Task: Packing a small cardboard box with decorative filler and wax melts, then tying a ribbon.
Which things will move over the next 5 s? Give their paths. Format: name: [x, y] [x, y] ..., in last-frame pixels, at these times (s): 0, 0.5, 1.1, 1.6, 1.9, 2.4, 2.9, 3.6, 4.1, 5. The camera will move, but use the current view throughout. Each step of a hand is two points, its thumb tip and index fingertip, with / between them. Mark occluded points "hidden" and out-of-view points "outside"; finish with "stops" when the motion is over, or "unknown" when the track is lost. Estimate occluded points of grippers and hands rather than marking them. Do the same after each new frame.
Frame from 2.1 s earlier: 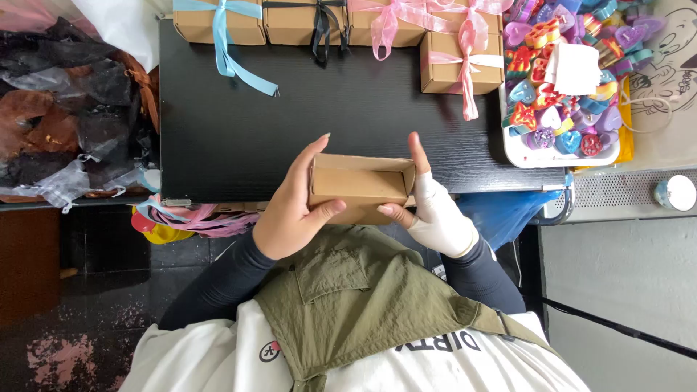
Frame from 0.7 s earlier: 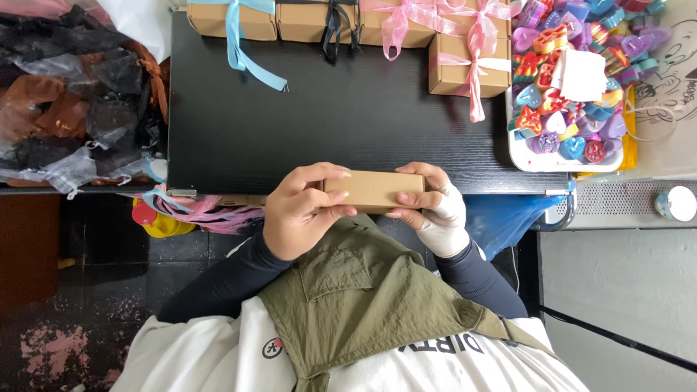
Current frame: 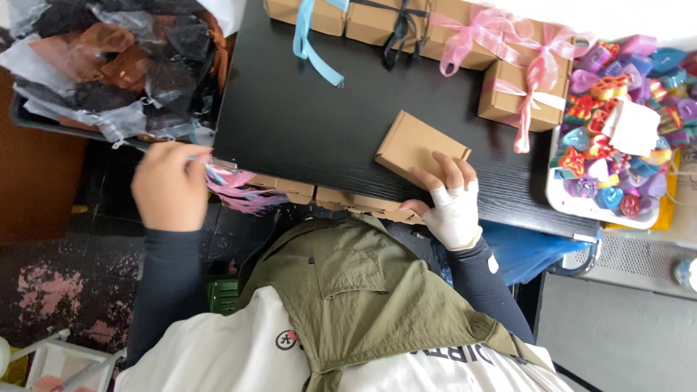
small brown cardboard box: [423, 150] [426, 137] [432, 141] [432, 141] [432, 141] [432, 141] [432, 141] [405, 150] [395, 195] [415, 158]
light blue satin ribbon: [213, 174] [196, 168] [256, 161] [364, 199] [392, 216] [395, 199] [370, 207] [372, 203] [392, 197] [432, 187]
left hand: [205, 158]/[203, 152] [174, 163]/[175, 155] [340, 250]/[337, 239] [348, 204]/[344, 195] [328, 208]/[327, 203] [305, 204]/[311, 214] [299, 204]/[312, 209] [374, 161]/[386, 170] [369, 168]/[393, 153] [359, 154]/[332, 84]
right hand: [402, 206]/[416, 169] [410, 178]/[421, 157] [390, 220]/[403, 170] [424, 248]/[432, 224] [551, 241]/[551, 231] [607, 220]/[614, 212] [515, 207]/[533, 167] [391, 196]/[449, 148] [437, 192]/[391, 188] [461, 188]/[480, 163]

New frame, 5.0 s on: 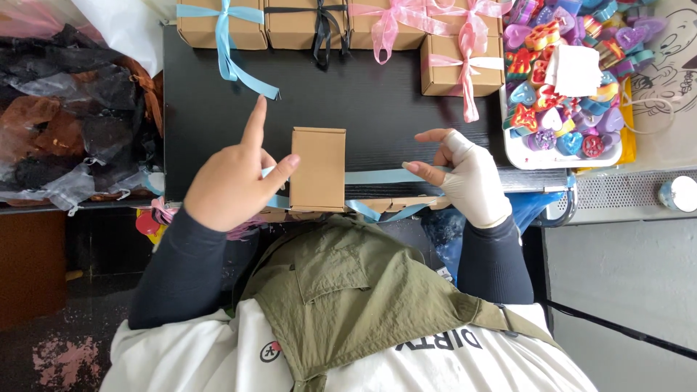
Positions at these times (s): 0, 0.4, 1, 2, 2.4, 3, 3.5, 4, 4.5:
small brown cardboard box: [318, 169] [318, 169] [331, 169] [330, 173] [329, 173] [331, 173] [332, 171] [334, 176] [343, 171]
light blue satin ribbon: [376, 176] [361, 181] [391, 164] [399, 175] [380, 187] [342, 193] [344, 203] [340, 197] [350, 163]
left hand: [295, 162]/[252, 98] [366, 188]/[382, 117] [354, 217]/[387, 139] [356, 220]/[368, 158] [374, 202]/[369, 155] [357, 168]/[363, 124] [362, 171]/[357, 113] [354, 169]/[366, 124] [327, 184]/[347, 176]
right hand: [407, 170]/[421, 141] [354, 192]/[358, 146] [418, 141]/[397, 139] [492, 178]/[495, 112] [410, 213]/[409, 183] [384, 160]/[385, 156] [351, 162]/[358, 150] [374, 135]/[367, 143] [376, 138]/[391, 133]

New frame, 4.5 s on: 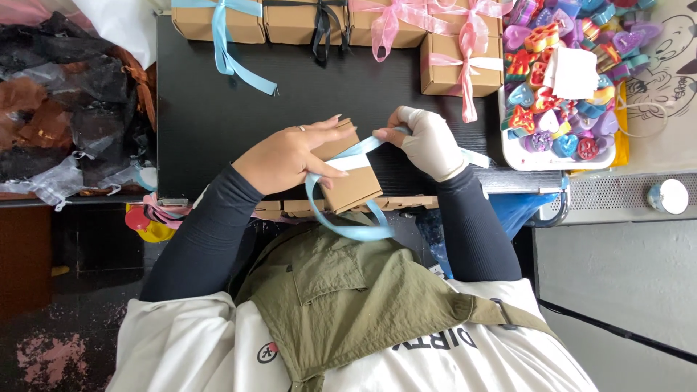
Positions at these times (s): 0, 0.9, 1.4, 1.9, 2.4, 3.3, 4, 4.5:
small brown cardboard box: [343, 169] [361, 175] [365, 177] [366, 195] [383, 196] [420, 162] [356, 196] [350, 189]
light blue satin ribbon: [348, 161] [362, 179] [364, 182] [366, 200] [384, 204] [407, 158] [360, 206] [354, 201]
left hand: [326, 181]/[346, 173] [330, 171]/[374, 160] [333, 169]/[367, 171] [328, 213]/[347, 207] [319, 203]/[332, 219] [358, 219]/[367, 222] [284, 170]/[330, 169] [339, 200]/[332, 160]
right hand: [375, 136]/[390, 132] [401, 182]/[407, 192] [393, 195]/[390, 216] [402, 202]/[404, 222] [421, 202]/[438, 223] [440, 181]/[403, 176] [402, 200]/[383, 187] [392, 204]/[421, 209]

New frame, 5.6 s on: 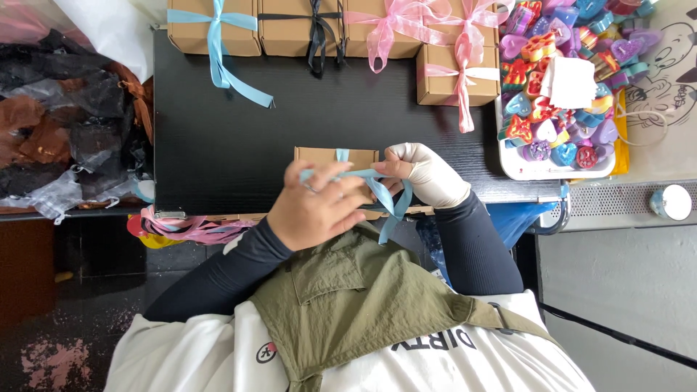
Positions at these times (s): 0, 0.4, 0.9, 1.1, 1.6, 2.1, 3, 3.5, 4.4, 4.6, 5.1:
small brown cardboard box: [337, 171] [335, 171] [335, 168] [335, 168] [334, 166] [335, 164] [335, 164] [340, 163] [350, 180] [351, 178] [351, 157]
light blue satin ribbon: [365, 177] [364, 176] [359, 172] [349, 171] [347, 168] [363, 174] [339, 165] [343, 160] [357, 165] [356, 159] [358, 147]
left hand: [361, 215]/[360, 198] [357, 203]/[369, 190] [371, 212]/[385, 193] [372, 218]/[376, 206] [360, 215]/[359, 201] [359, 193]/[372, 180] [334, 168]/[323, 153] [348, 166]/[339, 156] [358, 177]/[367, 131] [359, 168]/[359, 121] [358, 156]/[343, 112]
right hand: [384, 165]/[392, 171] [385, 166]/[389, 170] [384, 169]/[396, 173] [384, 164]/[390, 169] [384, 162]/[389, 168] [381, 161]/[396, 170] [378, 161]/[386, 169] [384, 163]/[387, 170] [383, 124]/[409, 125] [374, 174]/[393, 175] [357, 174]/[364, 157]

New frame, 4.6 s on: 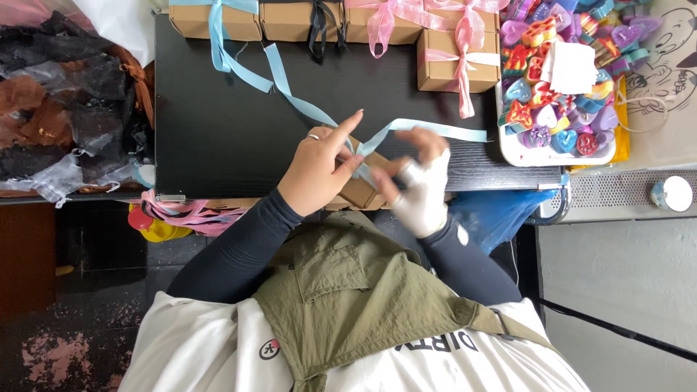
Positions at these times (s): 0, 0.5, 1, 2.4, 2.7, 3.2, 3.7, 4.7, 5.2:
small brown cardboard box: [354, 172] [355, 151] [363, 148] [351, 164] [351, 164] [351, 164] [352, 160] stops
light blue satin ribbon: [359, 152] [361, 140] [366, 140] [353, 170] [350, 170] [350, 169] [345, 162] [337, 164] [336, 161]
left hand: [362, 162]/[363, 114] [361, 150]/[346, 104] [363, 151]/[341, 98] [355, 180]/[338, 116] [338, 179]/[309, 182] [324, 168]/[298, 182] [300, 156]/[274, 171] [335, 175]/[303, 176] [316, 156]/[308, 171]
right hand: [377, 167]/[397, 169] [360, 168]/[368, 151] [376, 164]/[382, 157] [383, 188]/[384, 193] [381, 158]/[390, 137] [371, 176]/[368, 149] [386, 184]/[355, 163] [371, 182]/[344, 161] [372, 181]/[346, 163]

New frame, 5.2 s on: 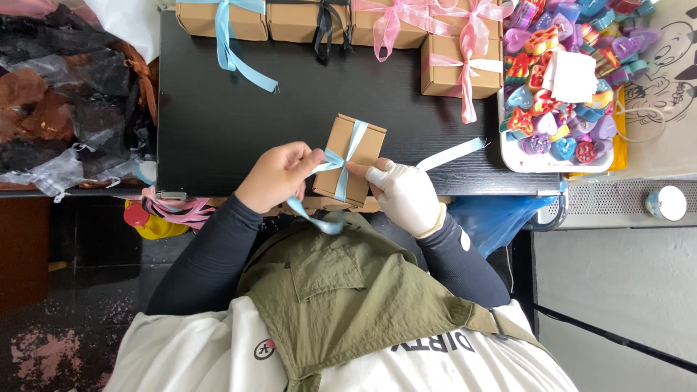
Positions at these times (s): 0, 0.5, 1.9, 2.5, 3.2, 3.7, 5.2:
light blue satin ribbon: [339, 162] [341, 162] [350, 170] [359, 171] [363, 174] [365, 176] [362, 170]
left hand: [319, 157]/[310, 171] [302, 164]/[307, 186] [339, 165]/[329, 150] [347, 169]/[342, 149] [348, 172]/[368, 158] [353, 171]/[365, 157] [357, 174]/[344, 144]
right hand: [373, 183]/[348, 165] [376, 182]/[350, 163] [375, 173]/[391, 162] [395, 178]/[393, 186] [361, 204]/[362, 193] [389, 233]/[401, 220] [372, 171]/[379, 169]

